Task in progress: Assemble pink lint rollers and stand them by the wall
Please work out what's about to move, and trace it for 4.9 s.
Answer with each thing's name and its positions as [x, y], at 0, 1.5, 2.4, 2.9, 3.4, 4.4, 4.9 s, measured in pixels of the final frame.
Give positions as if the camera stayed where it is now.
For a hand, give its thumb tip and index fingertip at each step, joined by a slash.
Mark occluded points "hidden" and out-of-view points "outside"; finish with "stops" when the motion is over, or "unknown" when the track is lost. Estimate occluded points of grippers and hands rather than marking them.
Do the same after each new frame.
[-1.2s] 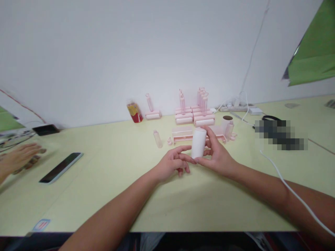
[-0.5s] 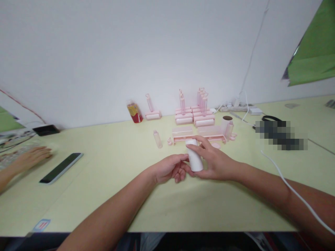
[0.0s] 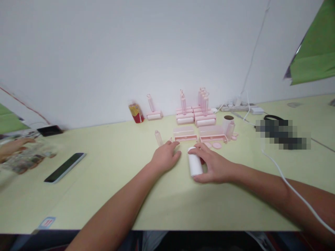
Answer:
white lint paper roll: [195, 163] [193, 163] [194, 157] [198, 151] [196, 158] [200, 176] [198, 173]
pink roller frame: [185, 138] [190, 146] [184, 148] [179, 145] [190, 145] [185, 178] [185, 175]
left hand: [180, 152]/[180, 144] [181, 150]/[181, 153] [181, 153]/[180, 155] [181, 146]/[182, 148] [181, 143]/[183, 154] [192, 158]/[198, 152] [194, 160]/[197, 149]
right hand: [196, 181]/[188, 154] [196, 181]/[187, 154] [195, 173]/[192, 146] [206, 140]/[190, 154] [204, 142]/[186, 161] [198, 151]/[184, 178] [201, 149]/[183, 171]

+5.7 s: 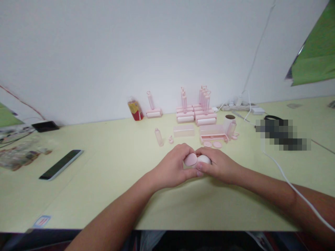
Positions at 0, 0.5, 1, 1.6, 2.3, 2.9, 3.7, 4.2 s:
white lint paper roll: [204, 161] [203, 162] [203, 160] [200, 151] [198, 152] [198, 151] [198, 152] [201, 151]
pink roller frame: [191, 160] [192, 164] [191, 164] [188, 152] [186, 149] [186, 148] [186, 149] [195, 158]
left hand: [204, 174]/[196, 162] [203, 175]/[193, 165] [195, 171]/[192, 165] [194, 158]/[192, 149] [190, 154]/[191, 145] [189, 153]/[191, 145] [189, 151]/[191, 145] [161, 131]/[156, 125]
right hand: [194, 166]/[194, 161] [194, 169]/[196, 162] [194, 167]/[198, 159] [197, 155]/[198, 152] [195, 157]/[200, 155] [195, 157]/[201, 155] [195, 158]/[201, 157] [195, 154]/[196, 158]

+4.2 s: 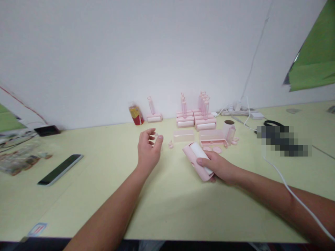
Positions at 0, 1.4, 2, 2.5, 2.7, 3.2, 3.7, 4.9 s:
white lint paper roll: [201, 156] [207, 151] [205, 154] [204, 155] [204, 155] [203, 157] [205, 152] [214, 144]
pink roller frame: [195, 164] [200, 156] [198, 160] [198, 160] [197, 161] [196, 163] [197, 157] [205, 147]
translucent pink handle: [158, 140] [190, 161] [188, 167] [187, 168] [187, 168] [185, 169] [182, 163] [188, 146]
left hand: [162, 137]/[156, 130] [191, 161]/[196, 162] [191, 162]/[197, 164] [191, 162]/[195, 168] [191, 161]/[195, 165] [192, 162]/[196, 159] [173, 142]/[173, 138] [177, 148]/[176, 142]
right hand: [195, 160]/[196, 164] [202, 155]/[200, 155] [199, 160]/[198, 156] [198, 160]/[197, 157] [198, 161]/[197, 157] [196, 164]/[194, 156] [197, 157]/[199, 156] [206, 146]/[206, 144]

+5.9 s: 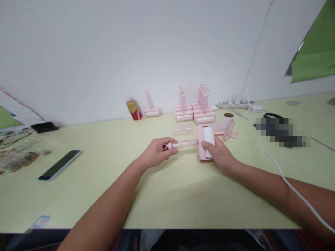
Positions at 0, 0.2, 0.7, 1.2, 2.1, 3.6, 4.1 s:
white lint paper roll: [209, 140] [209, 141] [215, 147] [223, 154] [238, 159] hidden [199, 151]
pink roller frame: [200, 143] [200, 144] [209, 175] [216, 153] [225, 155] hidden [208, 149]
translucent pink handle: [185, 144] [184, 145] [191, 157] [194, 166] [204, 172] [212, 165] [220, 139]
pink hanging loop cap: [168, 146] [168, 147] [176, 155] [187, 163] [198, 171] [203, 162] [248, 125]
clear roller cover: [183, 131] [183, 131] [183, 131] [183, 131] [183, 131] [184, 129] [179, 143]
left hand: [178, 151]/[177, 146] [179, 151]/[176, 152] [187, 162]/[182, 162] [191, 163]/[193, 163] [204, 173]/[192, 183] [184, 130]/[183, 125] [177, 139]/[179, 139]
right hand: [202, 142]/[202, 142] [202, 143]/[202, 139] [197, 159]/[193, 139] [198, 173]/[199, 170] [203, 172]/[205, 173] [203, 170]/[208, 170] [223, 129]/[223, 138]

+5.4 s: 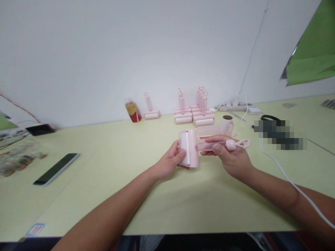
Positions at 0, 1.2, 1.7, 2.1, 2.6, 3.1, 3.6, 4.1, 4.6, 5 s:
white lint paper roll: [184, 148] [166, 137] [163, 121] [167, 116] [168, 114] [167, 113] stops
pink roller frame: [194, 149] [165, 132] [162, 117] [166, 113] [168, 110] stops
translucent pink handle: [210, 146] [160, 123] [158, 108] [163, 104] [164, 101] stops
pink hanging loop cap: [236, 145] [157, 113] [155, 99] [161, 95] [162, 93] stops
clear roller cover: [184, 149] [166, 137] [163, 122] [167, 117] [168, 115] [167, 113] stops
white lint paper roll: [226, 124] [226, 124] [226, 124] [226, 124] [226, 124] [226, 124] [226, 124] [226, 124] [221, 111] [191, 138]
left hand: [188, 149]/[189, 142] [162, 134]/[161, 130] [159, 118]/[158, 116] [163, 113]/[162, 111] [164, 111]/[163, 109] [163, 109]/[162, 109] [163, 107]/[161, 105] [214, 117]/[220, 115] [217, 108]/[216, 109] [189, 125]/[189, 127]
right hand: [212, 145]/[207, 143] [197, 155]/[193, 151] [196, 156]/[192, 154] [195, 155]/[192, 155] [194, 156]/[192, 157] [193, 157]/[191, 160] [193, 160]/[191, 161] [220, 127]/[217, 131] [241, 112]/[238, 117] [217, 136]/[216, 138]

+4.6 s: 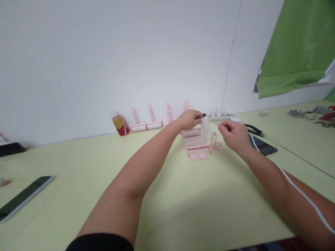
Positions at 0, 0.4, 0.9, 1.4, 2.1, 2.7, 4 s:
white lint paper roll: [206, 124] [177, 154] [173, 173] [179, 174] [179, 177] [178, 177] [176, 172]
round pink end cap: [203, 156] [203, 156] [204, 158] [203, 165] [189, 163] [187, 166] [184, 163]
left hand: [202, 122]/[201, 123] [174, 142]/[175, 143] [172, 167]/[170, 164] [183, 183]/[182, 166] [185, 187]/[183, 170] [185, 187]/[185, 173] [182, 180]/[181, 166]
right hand: [222, 126]/[220, 130] [203, 149]/[203, 151] [204, 163]/[207, 165] [204, 166]/[204, 166] [188, 168]/[193, 167] [187, 174]/[194, 175] [192, 168]/[189, 157]

